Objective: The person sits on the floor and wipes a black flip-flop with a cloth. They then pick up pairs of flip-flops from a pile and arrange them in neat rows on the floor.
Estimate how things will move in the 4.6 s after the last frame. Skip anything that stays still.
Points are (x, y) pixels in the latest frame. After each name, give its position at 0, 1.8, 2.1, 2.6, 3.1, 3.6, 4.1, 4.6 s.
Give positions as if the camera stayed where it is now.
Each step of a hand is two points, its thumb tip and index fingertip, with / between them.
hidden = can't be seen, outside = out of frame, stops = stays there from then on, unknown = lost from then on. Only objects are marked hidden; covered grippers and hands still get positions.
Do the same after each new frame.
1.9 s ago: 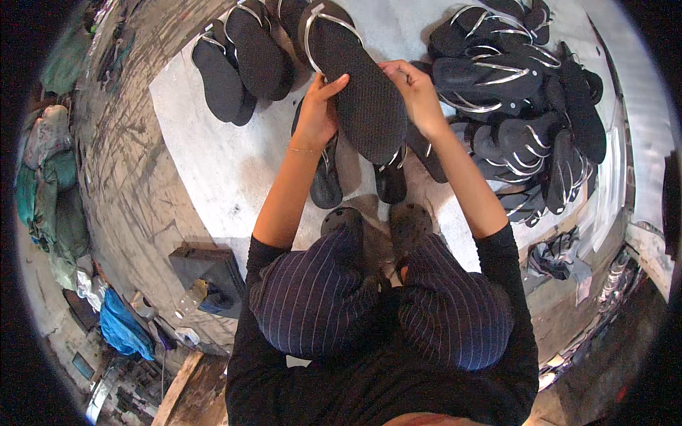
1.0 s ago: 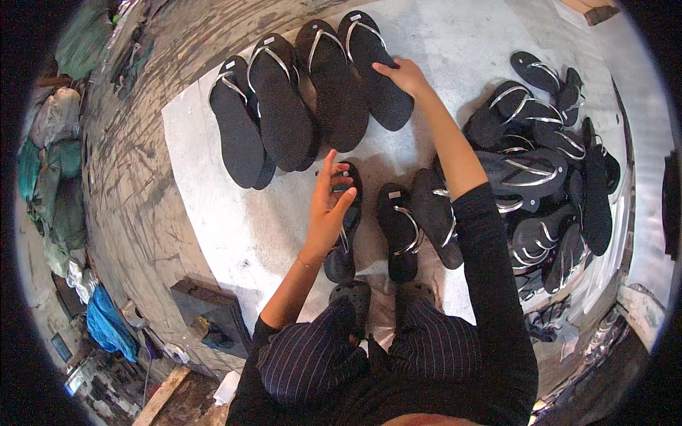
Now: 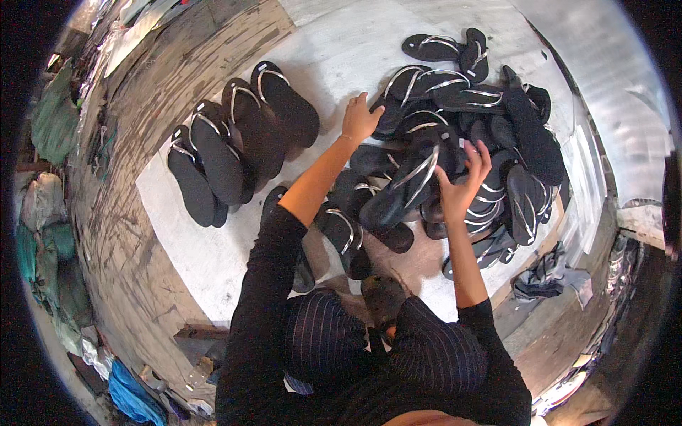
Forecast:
pair of black flip-flops with silver straps: (407, 181) (334, 191) (323, 178) (323, 82) (315, 83) stops
black flip-flop with silver straps: hidden hidden hidden hidden hidden hidden (478, 65) (418, 111)
left hand: (385, 110)/(370, 95) (330, 194)/(335, 177) (324, 192)/(325, 165) (342, 157)/(317, 132) (360, 183)/(347, 162) (360, 184)/(346, 162) (357, 183)/(343, 161) (331, 160)/(344, 155)
right hand: (438, 168)/(465, 147) (350, 201)/(354, 172) (353, 179)/(349, 162) (336, 81)/(343, 78) (360, 64)/(363, 54) (453, 68)/(446, 40) (506, 63)/(503, 60) (443, 87)/(432, 88)

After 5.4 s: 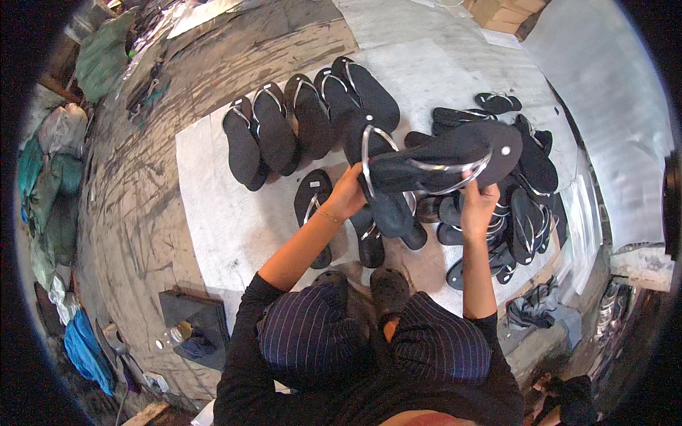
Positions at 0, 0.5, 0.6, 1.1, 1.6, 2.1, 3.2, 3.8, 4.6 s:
black flip-flop with silver straps: (445, 160) (388, 189) (391, 190) (376, 178) (367, 130) (371, 86) (376, 95) (371, 91) (371, 91)
black flip-flop with silver straps: (379, 176) (359, 162) (363, 157) (358, 157) (359, 123) (371, 87) hidden hidden hidden
left hand: (362, 157)/(378, 159) (366, 167)/(368, 164) (373, 171)/(368, 164) (377, 176)/(368, 160) (376, 139)/(347, 119) (371, 89)/(352, 93) (369, 84)/(363, 94) (384, 173)/(365, 151) (382, 205)/(364, 178)
right hand: (466, 173)/(466, 168) (392, 193)/(396, 170) (389, 191)/(390, 171) (390, 184)/(391, 165) (394, 130)/(399, 121) (367, 90)/(382, 74) (365, 82)/(371, 85) (496, 134)/(496, 125) (435, 195)/(430, 188)

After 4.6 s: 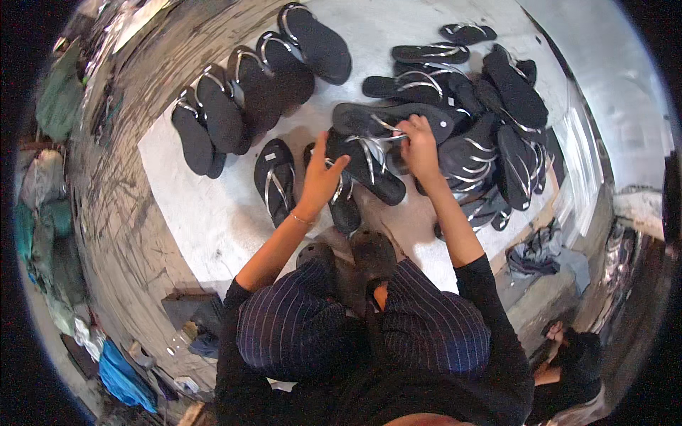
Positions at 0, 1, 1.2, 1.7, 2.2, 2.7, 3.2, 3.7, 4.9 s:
black flip-flop with silver straps: (394, 121) (360, 160) (341, 157) (334, 157) (338, 150) (332, 147) (332, 147) (329, 149) (308, 157)
black flip-flop with silver straps: (516, 87) (516, 87) (516, 87) (519, 88) (441, 117) (397, 167) (361, 189) (288, 157) (293, 148)
black flip-flop with silver straps: hidden (467, 132) (425, 139) (372, 122) stops
left hand: (347, 160)/(324, 133) (363, 153)/(357, 160) (345, 140)/(344, 149) (330, 157)/(328, 152) (322, 138)/(312, 124) (327, 151)/(325, 137) (340, 181)/(372, 178) (276, 143)/(305, 138) (256, 126)/(300, 116)
right hand: (407, 139)/(400, 133) (477, 143)/(482, 148) (437, 153)/(443, 156) (531, 128)/(552, 131) (486, 147)/(483, 129) (453, 147)/(453, 133) (393, 130)/(389, 113) (330, 152)/(342, 125) (352, 179)/(349, 164)

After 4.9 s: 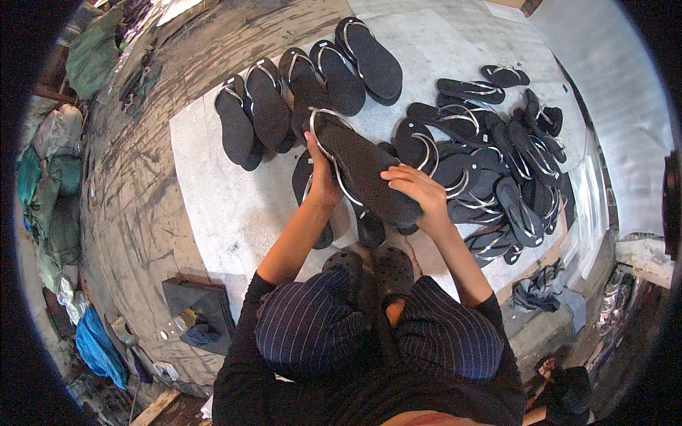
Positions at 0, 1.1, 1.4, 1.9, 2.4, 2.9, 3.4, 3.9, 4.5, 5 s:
black flip-flop with silver straps: (364, 170) (372, 102) (377, 50) (379, 58) (375, 60) (369, 55) stops
black flip-flop with silver straps: (343, 160) (364, 95) (373, 53) hidden hidden hidden hidden hidden hidden hidden
black flip-flop with silver straps: (416, 151) (416, 151) (416, 151) (416, 151) (416, 151) (410, 166) (423, 171) (438, 178) stops
pair of black flip-flops with silver straps: hidden hidden hidden hidden hidden hidden (385, 179) (329, 202) (331, 177) (343, 174)
black flip-flop with silver straps and white sticker: (309, 197) (309, 197) (309, 197) (309, 197) (309, 197) (309, 197) (308, 200) (284, 224) stops
left hand: (307, 132)/(347, 131) (375, 98)/(355, 84) (367, 44)/(352, 49) (361, 46)/(348, 54) (358, 47)/(347, 47) (319, 89)/(313, 78) (295, 218)/(284, 203) (283, 226)/(260, 217) (309, 154)/(340, 155) (301, 154)/(344, 149)
right hand: (396, 198)/(398, 184) (378, 100)/(390, 88) (375, 39)/(381, 43) (377, 44)/(381, 47) (434, 56)/(433, 57) (426, 158)/(433, 138) (399, 162)/(389, 169) (334, 192)/(333, 191) (414, 141)/(420, 136) (355, 187)/(360, 161)

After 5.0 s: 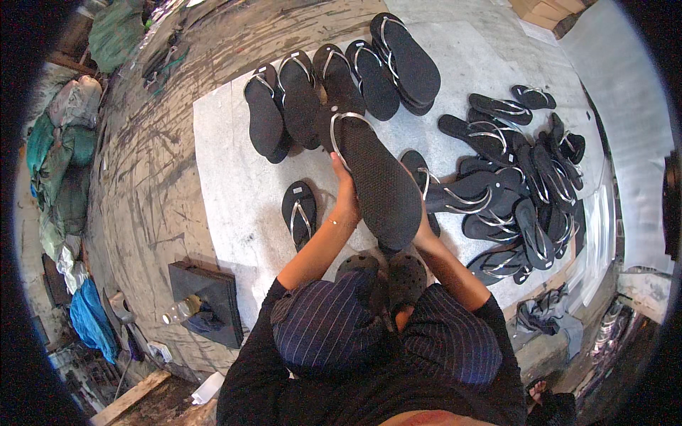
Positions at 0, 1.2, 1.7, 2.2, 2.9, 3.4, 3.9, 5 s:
black flip-flop with silver straps: (469, 195) (469, 195) hidden hidden (455, 194) (457, 203) (505, 201) (496, 204)
pair of black flip-flops with silver straps: (373, 179) (364, 167) (341, 82) (334, 87) (344, 84) stops
black flip-flop with silver straps and white sticker: (385, 205) (385, 205) (385, 205) (385, 205) (385, 205) (385, 205) (377, 189) (385, 180)
left hand: (333, 154)/(374, 154) (356, 169)/(359, 157) (339, 81)/(317, 77) (332, 88)/(309, 70) (360, 116)/(347, 84) (397, 215)/(400, 195) (381, 198)/(385, 184) (346, 206)/(357, 204)
right hand: (384, 193)/(392, 168) (386, 167)/(389, 159) (344, 86)/(348, 83) (338, 91)/(348, 78) (466, 206)/(464, 187) (465, 231)/(462, 226) (516, 213)/(513, 210) (432, 216)/(435, 210)

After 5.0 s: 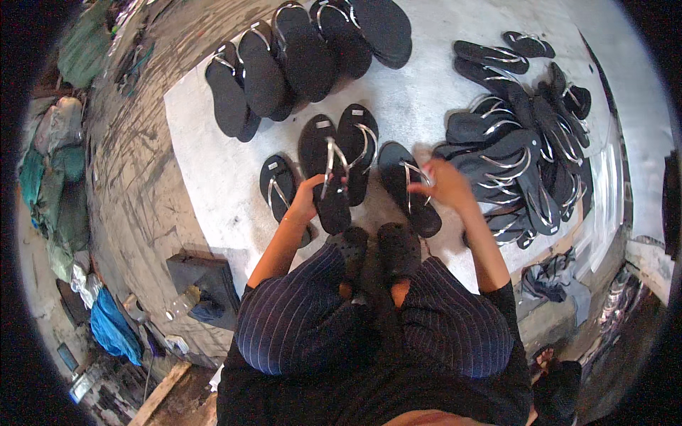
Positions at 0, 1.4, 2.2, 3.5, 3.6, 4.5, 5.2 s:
pair of black flip-flops with silver straps: (325, 174) (349, 161) (372, 164) (331, 146) (286, 126) (228, 91) (232, 82)
left hand: (326, 175)/(339, 172) (345, 157)/(364, 160) (336, 126)/(373, 126) (323, 146)/(327, 133) (278, 127)/(285, 113) (218, 83)/(225, 82) (225, 76)/(200, 71)
right hand: (422, 179)/(425, 171) (590, 170)/(595, 189) (398, 201)/(388, 175) (373, 157)/(369, 149) (381, 161)/(379, 150) (395, 183)/(392, 177) (510, 135)/(507, 121)

